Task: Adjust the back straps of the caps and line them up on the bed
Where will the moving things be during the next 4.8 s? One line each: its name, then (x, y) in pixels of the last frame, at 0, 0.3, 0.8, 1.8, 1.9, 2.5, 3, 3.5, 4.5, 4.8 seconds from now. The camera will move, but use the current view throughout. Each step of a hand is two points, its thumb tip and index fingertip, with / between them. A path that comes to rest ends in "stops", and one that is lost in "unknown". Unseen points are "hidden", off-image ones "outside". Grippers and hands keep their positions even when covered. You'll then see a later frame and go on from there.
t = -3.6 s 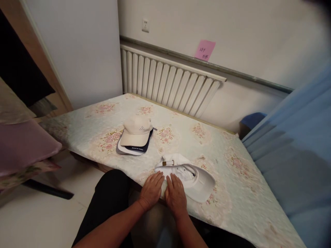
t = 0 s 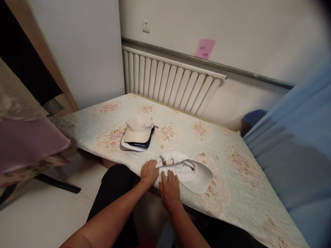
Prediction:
right hand: (162, 181)/(163, 171) (160, 181)/(162, 171) (165, 181)/(163, 174) (164, 172)/(162, 174) (164, 171)/(163, 173) (160, 177)/(158, 169) (159, 180)/(160, 170) (161, 180)/(162, 170) stops

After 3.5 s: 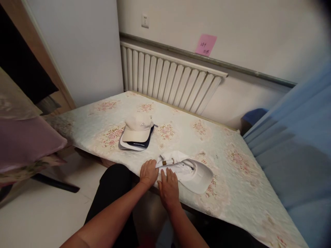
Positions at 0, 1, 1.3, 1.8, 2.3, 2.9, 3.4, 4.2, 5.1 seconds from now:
left hand: (156, 167)/(155, 167) (156, 168)/(156, 167) (156, 168)/(156, 167) (156, 168)/(156, 167) (157, 168)/(156, 167) (156, 168)/(156, 167) (155, 167)/(155, 167) (156, 166)/(156, 165) (171, 164)/(177, 163)
right hand: (160, 180)/(162, 170) (159, 181)/(162, 171) (160, 182)/(163, 172) (161, 182)/(165, 172) (158, 180)/(161, 169) (158, 185)/(163, 170) (166, 188)/(169, 175) (160, 185)/(163, 169) unknown

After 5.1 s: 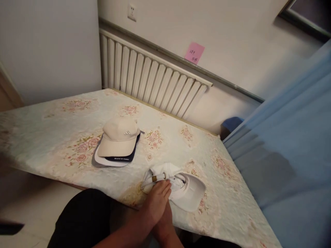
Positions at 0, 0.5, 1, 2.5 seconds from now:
white baseball cap with small dark logo: (176, 185) (178, 182) (172, 175) (166, 164)
left hand: (163, 183)/(170, 180) (161, 167)/(163, 169) (164, 169)/(168, 166) (154, 162)/(156, 157)

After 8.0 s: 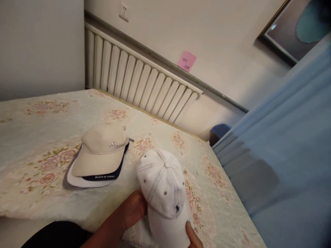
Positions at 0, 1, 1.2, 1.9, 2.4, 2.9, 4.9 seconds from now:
white baseball cap with small dark logo: (164, 194) (184, 157) (184, 157) (184, 157) (184, 158) (184, 158) (161, 164)
left hand: (153, 191)/(156, 193) (153, 188)/(158, 191) (153, 189)/(158, 192) (153, 188)/(156, 191) (154, 189)/(157, 191) (154, 189)/(156, 191) (134, 179)/(137, 181)
right hand: (191, 217)/(178, 209) (190, 168)/(189, 165) unknown

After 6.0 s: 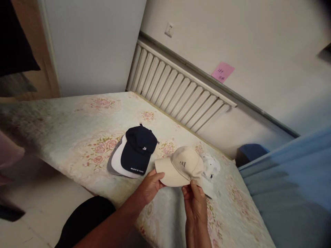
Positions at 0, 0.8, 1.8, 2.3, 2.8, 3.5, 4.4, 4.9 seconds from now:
beige baseball cap: (181, 167) (173, 170) (181, 177) (186, 184) (191, 188) (192, 191) (191, 195) (192, 195)
left hand: (165, 173)/(168, 164) (173, 186)/(174, 178) (172, 183)/(173, 177) (170, 180)/(173, 179) (177, 188)/(178, 189) (181, 193)/(184, 193) (180, 194)/(185, 195) (168, 174)/(173, 181)
right hand: (193, 180)/(192, 179) (174, 183)/(174, 187) (182, 193)/(182, 195) (189, 202)/(191, 202) (188, 202)/(189, 195) (189, 208)/(190, 199) (191, 215)/(191, 203) (200, 217)/(199, 210)

